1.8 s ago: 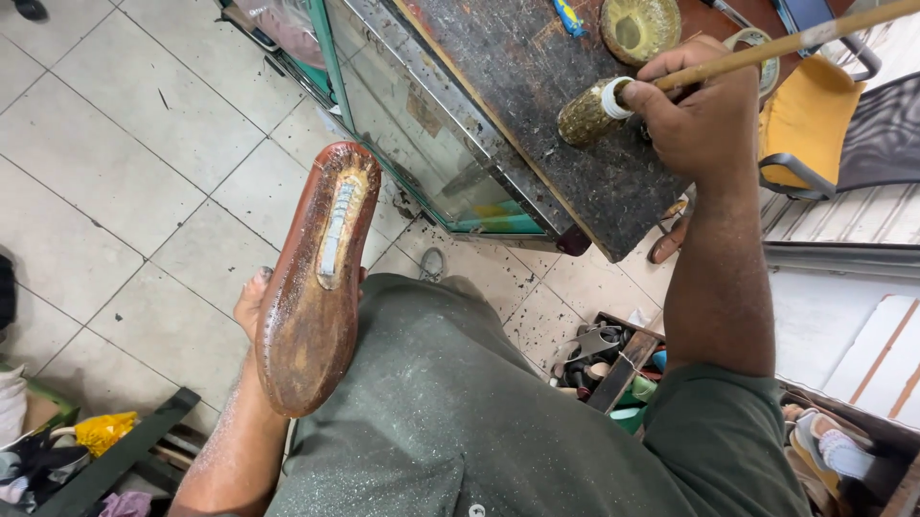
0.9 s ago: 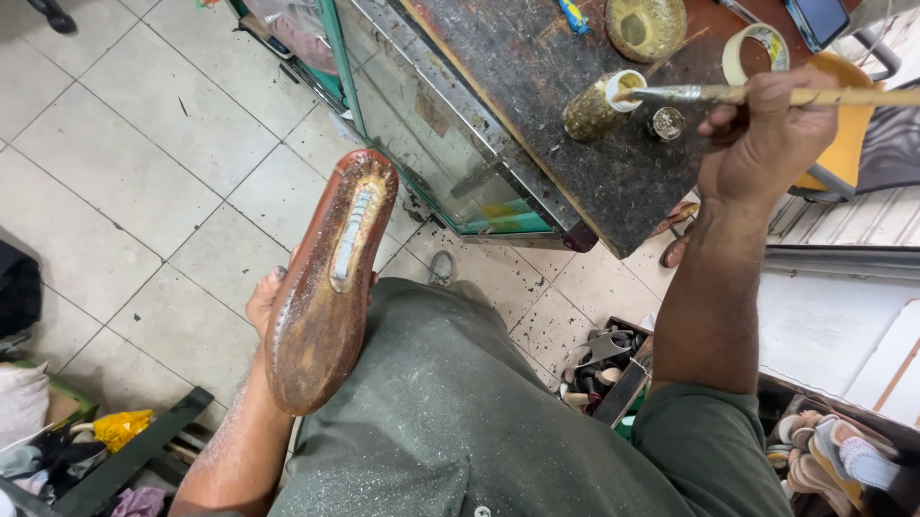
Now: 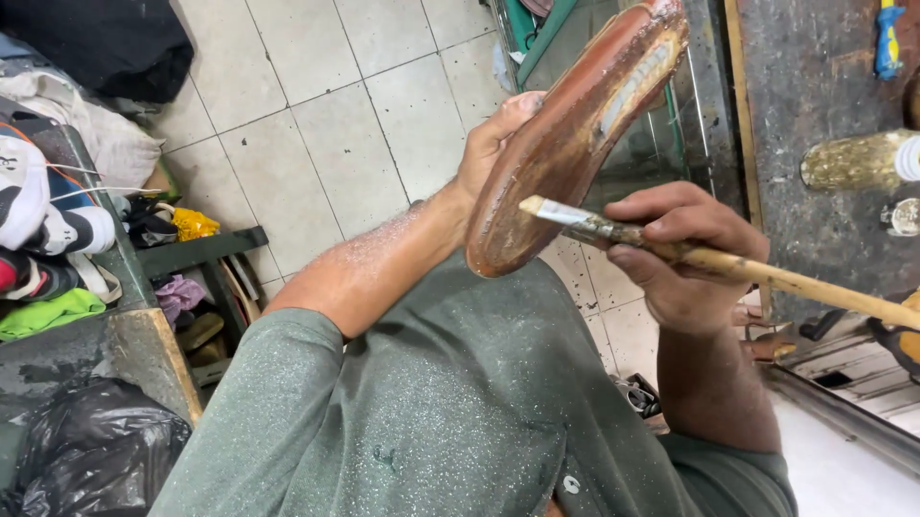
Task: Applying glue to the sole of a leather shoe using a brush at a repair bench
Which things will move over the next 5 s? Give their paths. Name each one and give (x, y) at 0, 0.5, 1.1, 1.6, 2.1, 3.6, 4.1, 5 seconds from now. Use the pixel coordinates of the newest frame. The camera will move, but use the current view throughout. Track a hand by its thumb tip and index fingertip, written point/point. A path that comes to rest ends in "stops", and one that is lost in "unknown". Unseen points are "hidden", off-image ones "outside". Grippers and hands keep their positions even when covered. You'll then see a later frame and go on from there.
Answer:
brown leather shoe: (572, 136) (568, 133) (567, 132) (567, 135) (562, 143) (553, 163) (549, 171) (546, 174)
long wooden-handled brush: (740, 269) (754, 191) (702, 264) (707, 228) (739, 216) (768, 209) (788, 184) (774, 212)
left hand: (533, 106)/(546, 111) (527, 100)/(539, 101) (526, 99)/(534, 100) (529, 108)/(540, 101) (528, 112)/(540, 104) (518, 132)/(537, 117) (515, 138)/(534, 124) (515, 149)/(534, 125)
right hand: (616, 252)/(651, 232) (652, 154)/(681, 152) (576, 222)/(615, 221) (590, 218)/(619, 210) (646, 158)/(662, 170) (656, 158)/(674, 165) (680, 124)/(703, 132) (657, 161)/(680, 171)

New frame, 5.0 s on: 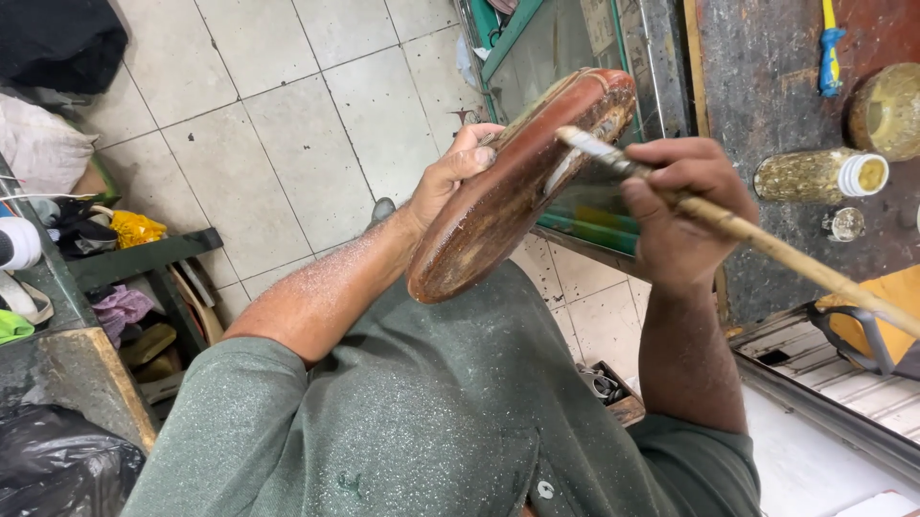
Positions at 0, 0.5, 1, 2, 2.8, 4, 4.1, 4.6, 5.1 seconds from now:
brown leather shoe: (517, 184) (517, 187) (516, 186) (512, 191) (510, 184) (498, 171) (498, 165) (486, 145) (484, 147)
long wooden-handled brush: (740, 230) (735, 237) (668, 314) (734, 208) (747, 252) (703, 260) (665, 287) (596, 319) (635, 288)
left hand: (486, 160)/(505, 132) (488, 161)/(504, 131) (486, 162)/(500, 137) (484, 165)/(495, 142) (467, 165)/(494, 134) (441, 142)/(484, 126) (437, 139)/(476, 126) (436, 121)/(468, 112) (429, 125)/(453, 119)
right hand: (629, 176)/(652, 187) (619, 190)/(647, 198) (534, 256)/(558, 260) (627, 173)/(660, 174) (636, 207)/(659, 217) (565, 227)/(575, 233) (567, 222)/(583, 228) (528, 216)/(530, 227) (545, 207)/(559, 214)

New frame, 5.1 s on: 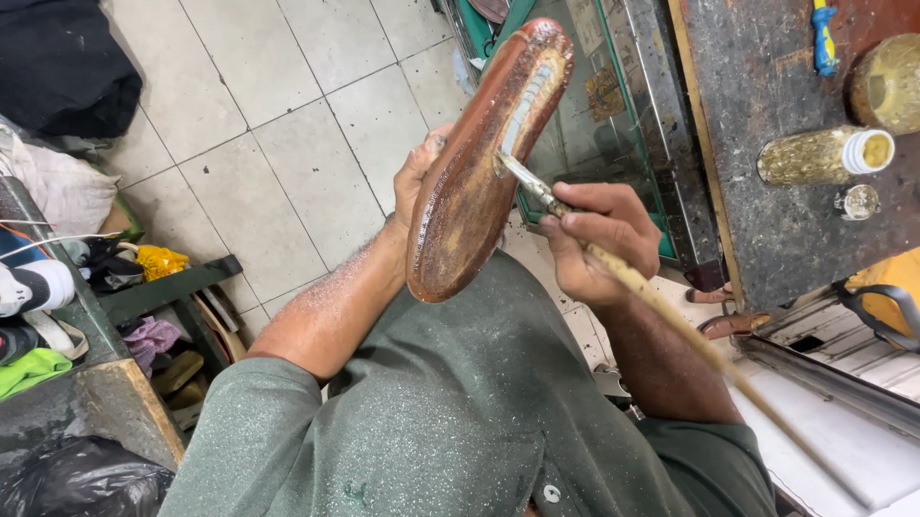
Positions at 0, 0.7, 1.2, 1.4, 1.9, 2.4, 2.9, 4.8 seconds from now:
brown leather shoe: (483, 159) (491, 167) (488, 181) (491, 184) (510, 203) (511, 198) (525, 208) (498, 152)
long wooden-handled brush: (640, 287) (661, 282) (732, 263) (694, 288) (702, 282) outside outside (808, 172)
left hand: (428, 144)/(451, 136) (441, 148)/(464, 134) (430, 161)/(469, 137) (435, 161)/(483, 131) (450, 185)/(506, 154) (470, 174)/(468, 189) (492, 179)/(491, 196) (471, 119)/(489, 130)
right hand: (545, 214)/(558, 220) (559, 208)/(578, 217) (617, 184)/(631, 195) (620, 183)/(633, 194) (620, 206)/(635, 214) outside (913, 144)/(905, 147) (886, 245)/(868, 218)

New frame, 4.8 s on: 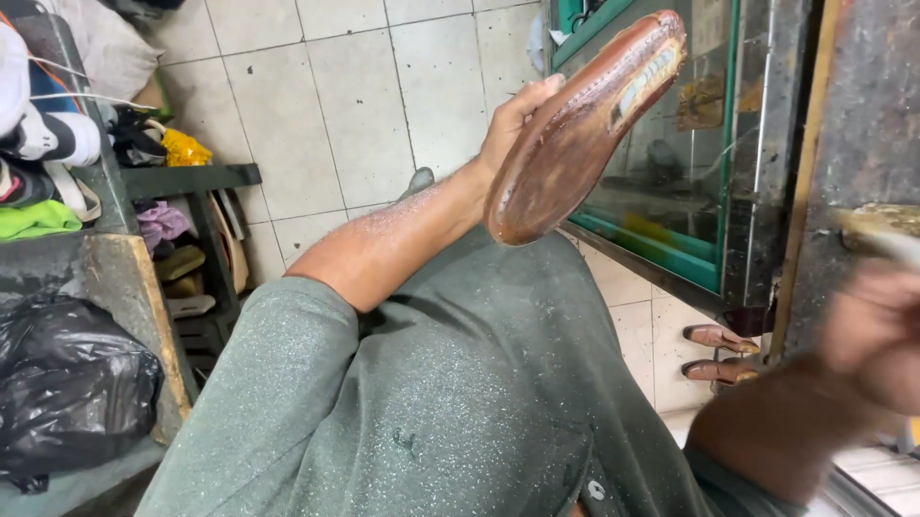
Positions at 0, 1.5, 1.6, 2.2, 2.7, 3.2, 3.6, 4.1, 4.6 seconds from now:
brown leather shoe: (578, 128) (558, 121) (560, 121) (549, 135) (542, 137) (535, 129) (533, 127) (533, 124) (539, 129)
long wooden-handled brush: (898, 244) (700, 235) (694, 210) (692, 234) (675, 292) (721, 261) (673, 337) (643, 360) (678, 281)
left hand: (561, 83)/(575, 101) (532, 69)/(558, 62) (532, 76)/(551, 61) (529, 85)/(550, 96) (523, 90)/(574, 84) (510, 80)/(565, 85) (506, 78)/(565, 84) (509, 82)/(560, 65) (510, 87)/(538, 83)
right hand: outside (565, 253)/(598, 236) (581, 208)/(613, 207) (581, 217)/(610, 219) (551, 274)/(586, 281) (606, 223)/(620, 237) (554, 287)/(581, 296) (513, 309)/(542, 317) (545, 263)/(586, 251)

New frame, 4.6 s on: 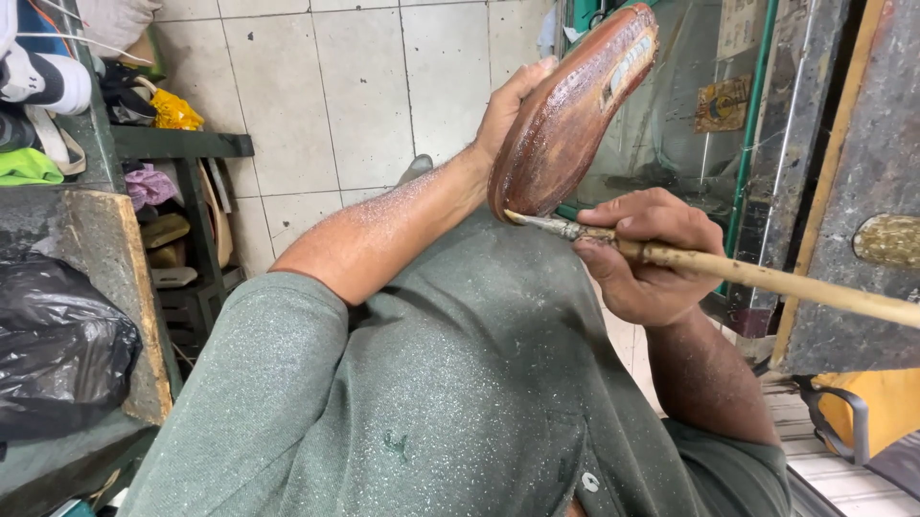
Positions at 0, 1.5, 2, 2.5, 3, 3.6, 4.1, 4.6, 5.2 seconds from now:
brown leather shoe: (568, 115) (559, 128) (560, 115) (561, 117) (563, 140) (568, 140) (560, 150) (572, 148) (623, 139)
long wooden-handled brush: (719, 267) (696, 308) (732, 253) (760, 246) outside outside outside outside (830, 286)
left hand: (545, 68)/(570, 68) (538, 80)/(568, 89) (540, 67)/(591, 59) (551, 77)/(593, 62) (550, 93)/(620, 100) (565, 100)/(598, 133) (551, 105)/(596, 133) (561, 100)/(610, 138) (605, 92)/(636, 103)
right hand: (580, 243)/(625, 233) (553, 257)/(586, 265) (618, 222)/(645, 235) (631, 196)/(662, 204) outside outside outside outside (717, 245)/(757, 238)

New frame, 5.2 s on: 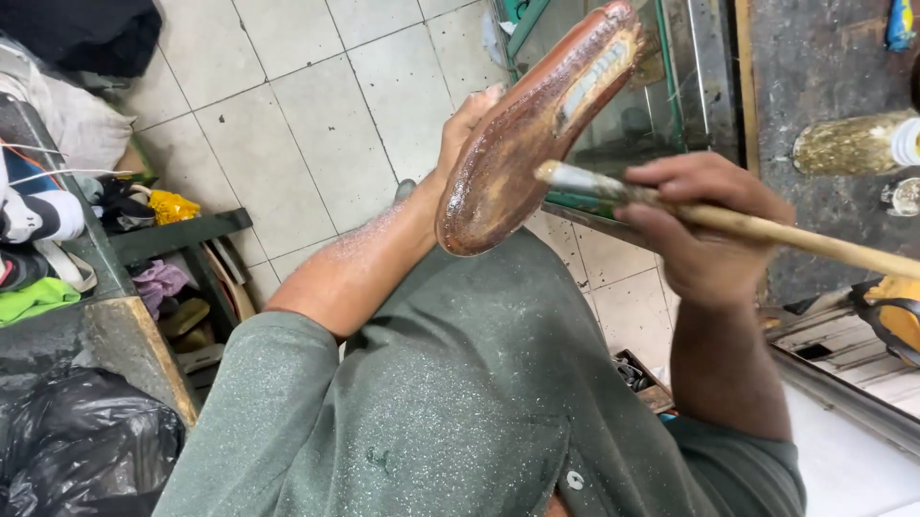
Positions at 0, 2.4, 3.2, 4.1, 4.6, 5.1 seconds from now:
brown leather shoe: (529, 132) (502, 126) (493, 132) (495, 136) (492, 144) (502, 154)
long wooden-handled brush: (740, 224) (688, 239) (741, 177) (710, 238) (711, 236) (734, 225)
left hand: (495, 95)/(531, 96) (439, 112)/(467, 115) (429, 124)/(463, 119) (434, 113)/(477, 99) (438, 127)/(484, 110) (445, 120)/(499, 113)
right hand: (631, 211)/(659, 196) (553, 176)/(579, 183) (607, 121)/(631, 133) (551, 194)/(572, 206) (590, 158)/(611, 174) (622, 140)/(640, 162)

